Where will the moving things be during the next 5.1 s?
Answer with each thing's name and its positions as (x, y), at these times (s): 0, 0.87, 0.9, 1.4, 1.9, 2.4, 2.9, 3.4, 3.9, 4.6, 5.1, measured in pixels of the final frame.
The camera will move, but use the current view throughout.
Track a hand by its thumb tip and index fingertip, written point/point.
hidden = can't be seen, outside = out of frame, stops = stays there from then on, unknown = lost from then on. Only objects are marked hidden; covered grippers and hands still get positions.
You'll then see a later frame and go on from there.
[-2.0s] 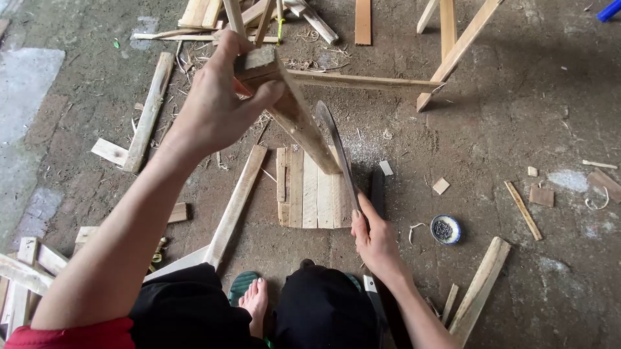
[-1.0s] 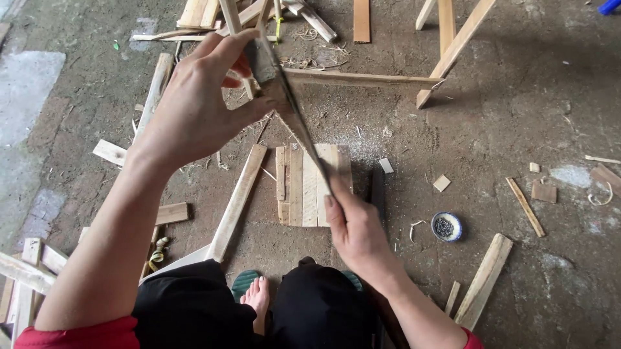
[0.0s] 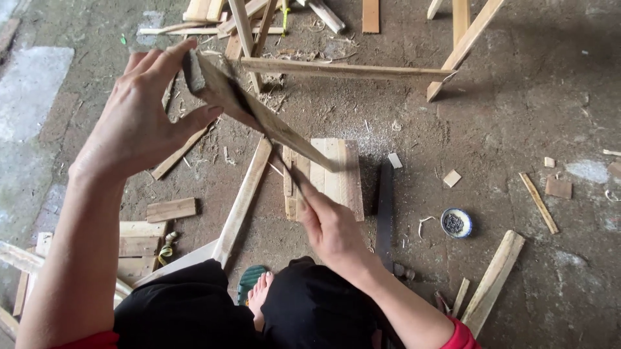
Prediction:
thick wooden plank: (257, 114) (271, 109) (273, 109) (292, 101) (291, 100) (280, 94) (273, 97) (267, 94) (266, 94) (274, 97) (258, 96)
long-handled curved machete: (294, 182) (354, 196) (354, 193) (353, 171) (350, 174) (345, 171) (338, 178) (338, 185) (341, 195) (333, 171) (328, 187)
left hand: (219, 110)/(193, 41) (236, 87)/(249, 55) (239, 88)/(256, 49) (269, 77)/(270, 42) (264, 77)/(273, 40) (257, 60)/(255, 37) (243, 65)/(245, 32) (234, 69)/(231, 23) (233, 65)/(229, 39) (236, 73)/(234, 27) (215, 71)/(211, 46)
right hand: (298, 204)/(295, 170) (352, 210)/(355, 184) (353, 209)/(357, 182) (348, 190)/(348, 143) (347, 194)/(344, 153) (345, 193)/(338, 159) (336, 190)/(328, 154) (335, 195)/(325, 189) (339, 200)/(336, 178) (331, 183)/(326, 148) (326, 196)/(326, 169)

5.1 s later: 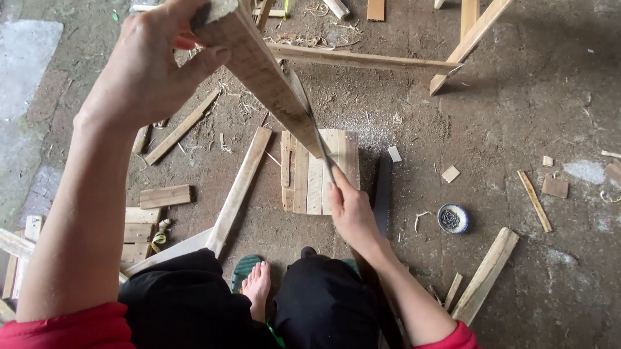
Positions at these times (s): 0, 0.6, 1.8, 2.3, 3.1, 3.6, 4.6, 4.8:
thick wooden plank: (267, 80) (256, 88) (267, 90) (275, 86) (284, 88) (283, 88) (275, 87) (275, 84)
long-handled curved machete: (332, 178) (318, 168) (330, 176) (356, 168) (339, 171) (341, 169) (339, 181) (338, 184)
left hand: (223, 52)/(220, 24) (213, 67)/(208, 48) (222, 64)/(209, 44) (237, 56)/(224, 38) (250, 59)/(233, 42) (247, 60)/(231, 37) (238, 54)/(229, 9) (234, 45)/(228, 13)
right hand: (329, 187)/(331, 160) (315, 180)/(310, 152) (326, 192)/(322, 156) (352, 190)/(346, 144) (336, 191)/(329, 144) (338, 187)/(325, 143) (337, 194)/(330, 184) (335, 191)/(330, 187)

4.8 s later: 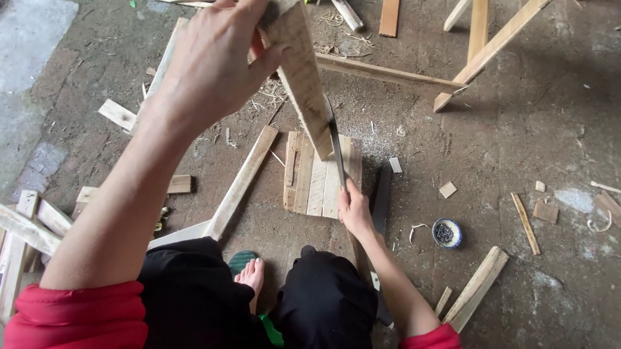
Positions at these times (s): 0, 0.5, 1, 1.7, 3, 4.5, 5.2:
thick wooden plank: (303, 80) (304, 80) (308, 78) (298, 89) (311, 97) (316, 92) (304, 89)
long-handled curved machete: (343, 184) (349, 185) (352, 180) (358, 191) (352, 188) (357, 189) (350, 186)
left hand: (268, 39)/(268, 8) (273, 49)/(272, 7) (272, 51)/(274, 0) (308, 64)/(300, 15) (308, 30)/outside (302, 31)/(293, 21) (284, 36)/(270, 35)
right hand: (339, 191)/(336, 187) (347, 193)/(345, 178) (349, 188)/(345, 175) (354, 198)/(364, 177) (350, 201)/(347, 184) (353, 202)/(349, 175) (347, 199)/(347, 165)

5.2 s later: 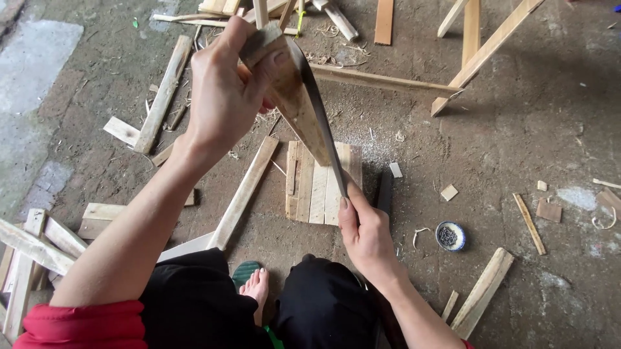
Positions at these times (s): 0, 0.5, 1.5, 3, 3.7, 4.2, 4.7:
thick wooden plank: (294, 99) (288, 101) (292, 96) (295, 103) (309, 106) stops
long-handled curved machete: (343, 191) (342, 192) (339, 186) (339, 181) (348, 172) stops
left hand: (273, 49)/(260, 49) (277, 53)/(260, 51) (271, 45)/(259, 37) (274, 52)/(266, 52) (301, 56)/(293, 56) (305, 57)/(291, 54) (305, 59)/(293, 57)
right hand: (341, 205)/(340, 171) (341, 202)/(337, 173) (338, 198)/(336, 175) (340, 193)/(342, 174) (343, 183)/(341, 156) (346, 181)/(344, 153) (346, 185)/(341, 165)

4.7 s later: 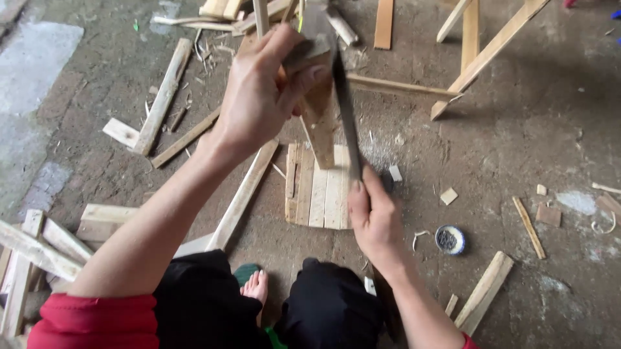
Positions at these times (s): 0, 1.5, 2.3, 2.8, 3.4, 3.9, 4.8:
thick wooden plank: (317, 109) (315, 96) (311, 101) (309, 98) (306, 95) (303, 95) (310, 94)
long-handled curved machete: (356, 174) (377, 165) (355, 173) (360, 176) (354, 177) (348, 188) (348, 186)
left hand: (317, 60)/(305, 58) (315, 46)/(313, 17) (301, 36)/(301, 18) (297, 39)/(299, 24) (294, 43)/(298, 5) (291, 45)/(281, 28) (296, 42)/(300, 24)
right hand: (352, 185)/(347, 166) (372, 175)/(369, 148) (355, 183)/(347, 176) (358, 186)/(352, 169) (352, 186)/(347, 162) (348, 197)/(348, 180) (346, 196)/(345, 180)

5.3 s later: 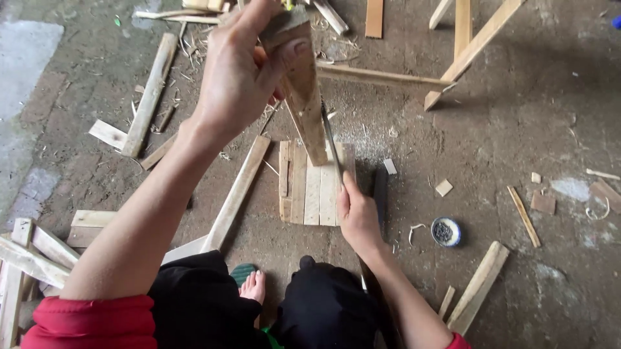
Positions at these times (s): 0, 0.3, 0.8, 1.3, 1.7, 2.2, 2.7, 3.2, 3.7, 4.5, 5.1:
long-handled curved machete: (341, 179) (349, 172) (346, 178) (346, 184) (344, 175) (343, 181) (344, 189) (343, 190) (349, 180) (347, 174) (349, 193)
left hand: (292, 33)/outside (301, 32)/(301, 21) (298, 28)/(297, 11) (292, 35)/(299, 4) (285, 39)/outside (286, 32)/outside (305, 40)/(301, 1) (286, 33)/(288, 3) (297, 39)/outside (289, 41)/(289, 4) (291, 41)/outside
right hand: (343, 194)/(344, 176) (349, 183)/(343, 170) (346, 191)/(348, 173) (347, 192)/(348, 176) (343, 188)/(346, 168) (341, 190)/(342, 171) (344, 195)/(341, 178) (343, 200)/(344, 183) (346, 190)/(341, 185) (345, 184)/(340, 171) (348, 187)/(345, 190)

